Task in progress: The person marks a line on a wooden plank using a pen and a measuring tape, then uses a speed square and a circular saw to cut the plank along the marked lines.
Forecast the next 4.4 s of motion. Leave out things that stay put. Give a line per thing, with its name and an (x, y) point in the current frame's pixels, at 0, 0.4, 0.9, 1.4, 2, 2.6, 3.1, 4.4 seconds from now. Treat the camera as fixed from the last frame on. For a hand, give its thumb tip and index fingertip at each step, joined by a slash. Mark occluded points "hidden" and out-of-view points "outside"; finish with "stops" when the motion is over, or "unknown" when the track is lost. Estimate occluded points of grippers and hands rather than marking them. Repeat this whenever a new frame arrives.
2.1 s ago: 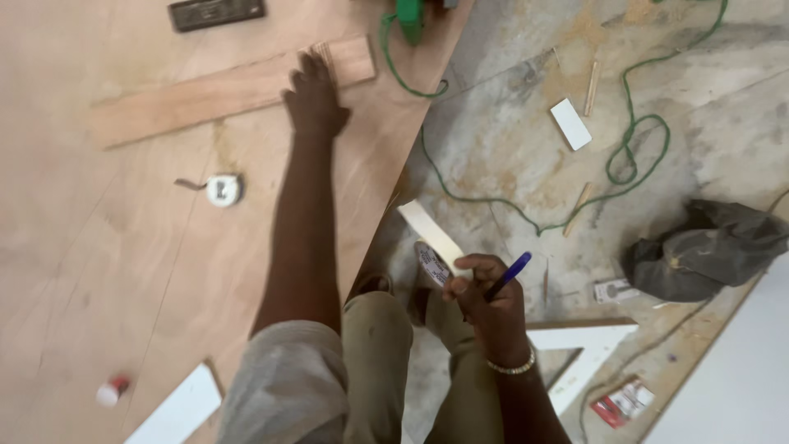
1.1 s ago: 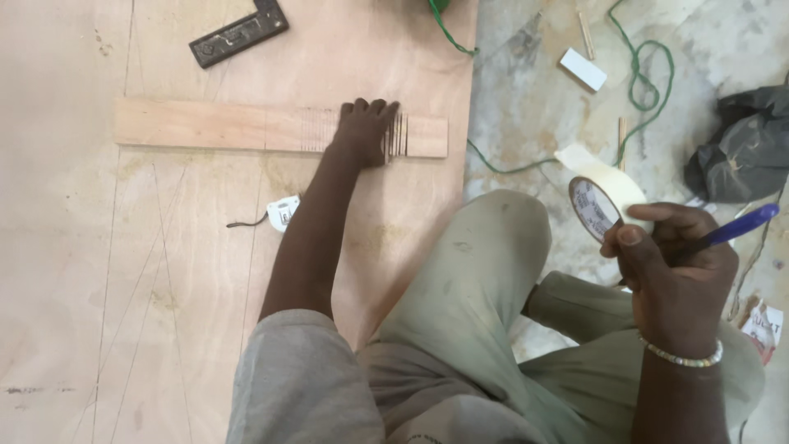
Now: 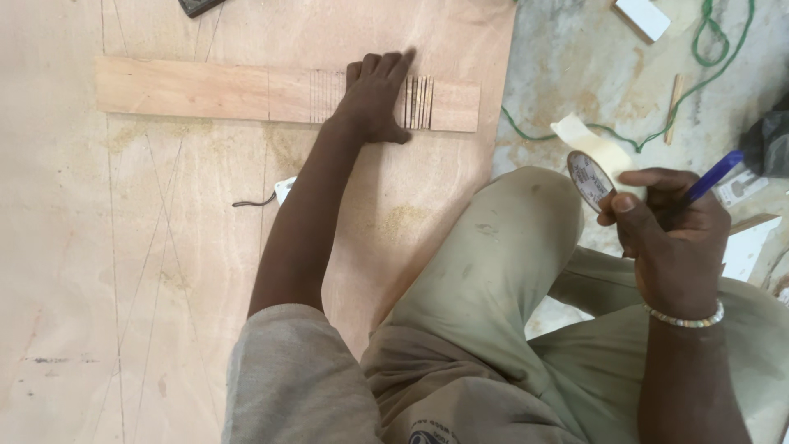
masking tape roll: (602, 179) (470, 173) (433, 164) (485, 88) hidden hidden hidden (517, 125)
pen with blue cap: (694, 192) (501, 164) (455, 153) (491, 72) (487, 77) (485, 79) (480, 85) (541, 122)
left hand: (407, 140)/(411, 50) (423, 176)/(427, 145) (398, 150)/(404, 149) (322, 71)/(317, 82) (328, 77)/(323, 83) (329, 80)/(321, 83) (377, 79)/(327, 72) (441, 78)/(358, 54)
right hand: (620, 196)/(628, 183) (479, 187)/(477, 149) (436, 174)/(431, 145) (471, 85)/(484, 80) (468, 87)/(483, 83) (470, 89)/(488, 85) (470, 94)/(488, 89) (520, 130)/(531, 122)

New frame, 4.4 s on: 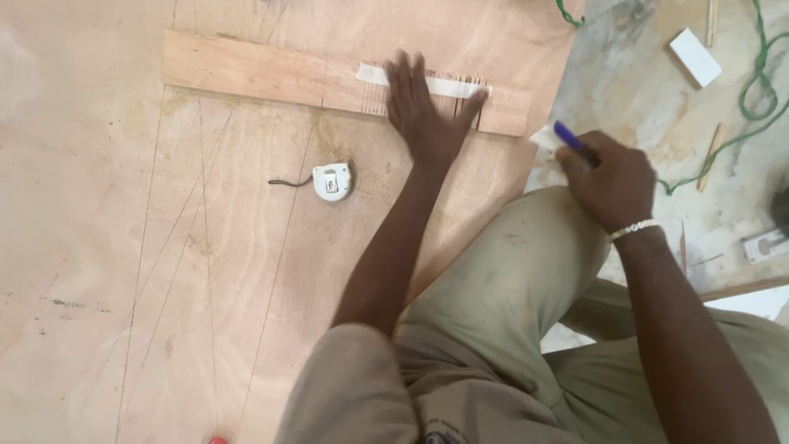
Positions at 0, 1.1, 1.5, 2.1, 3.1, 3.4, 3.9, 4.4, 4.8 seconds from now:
wooden plank with saw cuts: (345, 84) (345, 84) (345, 84) (345, 84) (345, 84) (345, 84) (345, 84) (369, 93) (387, 94)
masking tape roll: (557, 146) (506, 121) (526, 124) (555, 129) hidden hidden (504, 160) (451, 203) (451, 203)
pen with blue cap: (582, 147) (508, 100) (500, 103) (495, 108) (490, 115) (482, 132) (487, 191) (488, 178) (562, 130)
left hand: (486, 88)/(408, 51) (381, 89)/(372, 100) (376, 91)/(369, 101) (383, 94)/(357, 95) (482, 112)/(394, 83) (476, 118)/(399, 83) (464, 119)/(388, 76) (406, 126)/(409, 76) (425, 125)/(427, 76)
right hand: (561, 151)/(571, 145) (496, 117)/(505, 112) (489, 112)/(508, 109) (501, 110)/(504, 108) (491, 122)/(497, 116) (487, 129)/(479, 131) (494, 191)/(484, 150) (484, 186)/(475, 173) (561, 107)/(533, 124)

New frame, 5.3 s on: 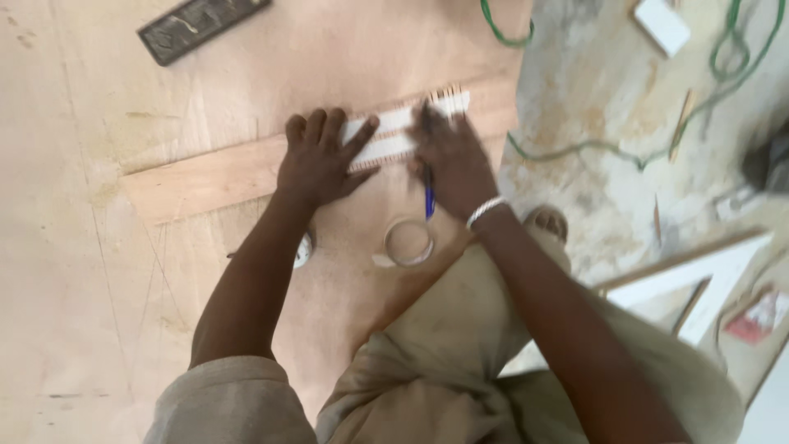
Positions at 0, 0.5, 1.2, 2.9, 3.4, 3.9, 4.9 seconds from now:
wooden plank with saw cuts: (324, 152) (318, 156) (325, 156) (301, 144) stops
pen with blue cap: (428, 173) (507, 156) (546, 137) (498, 128) (496, 126) (507, 121) (492, 110)
left hand: (372, 169)/(372, 118) (375, 167)/(360, 116) (379, 166)/(376, 116) (414, 115)/(374, 76) unknown
right hand: (406, 170)/(406, 135) (476, 140)/(468, 133) (479, 134)/(489, 132) (439, 125)/(452, 124) (439, 125)/(449, 123) (441, 122)/(453, 121) (436, 102)/(447, 103)

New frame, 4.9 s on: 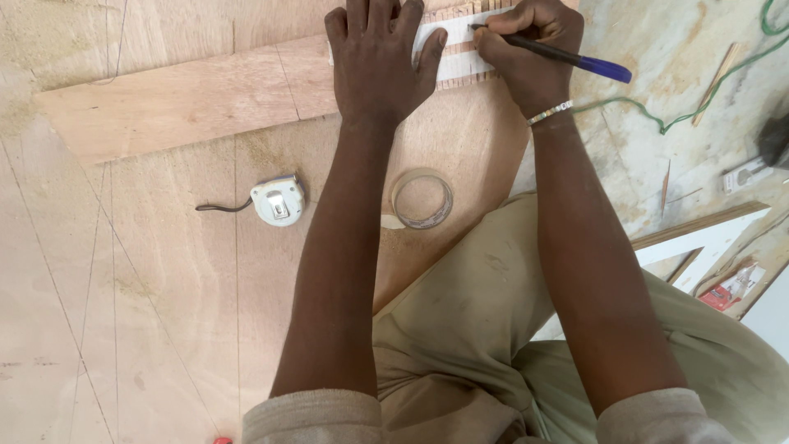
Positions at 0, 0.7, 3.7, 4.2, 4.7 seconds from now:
pen with blue cap: (551, 51) (544, 61) (544, 84) (545, 84) (552, 73)
right hand: (481, 30)/(496, 34) (475, 38)/(492, 41) (473, 69)/(489, 69) (474, 71)/(490, 73) (477, 51)/(493, 57)

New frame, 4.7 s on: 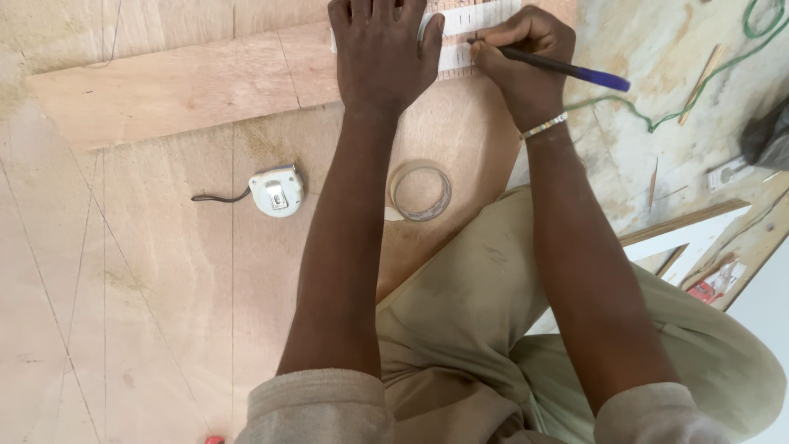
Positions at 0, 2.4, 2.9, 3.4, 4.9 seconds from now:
pen with blue cap: (550, 64) (543, 49) (524, 49) (539, 42) (520, 54)
right hand: (476, 40)/(492, 47) (468, 28)/(483, 29) (459, 25)/(472, 26) (465, 23)/(480, 27) (456, 29)/(471, 35)

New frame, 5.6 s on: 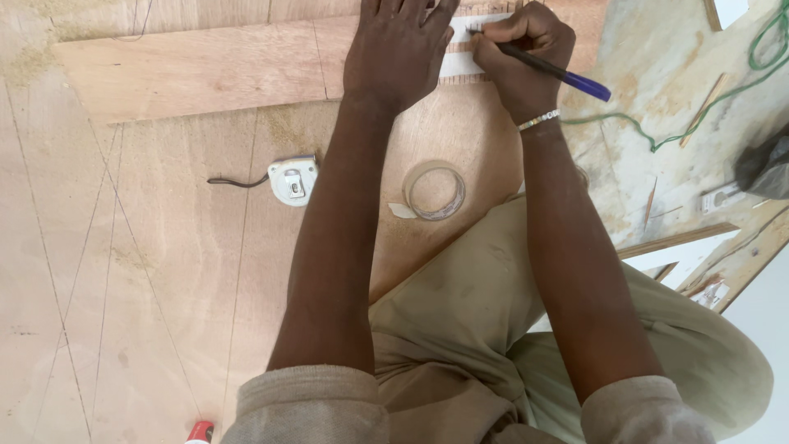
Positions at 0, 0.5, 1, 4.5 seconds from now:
left hand: (449, 30)/outside (447, 32)/outside (445, 29)/outside (442, 21)/(428, 12)

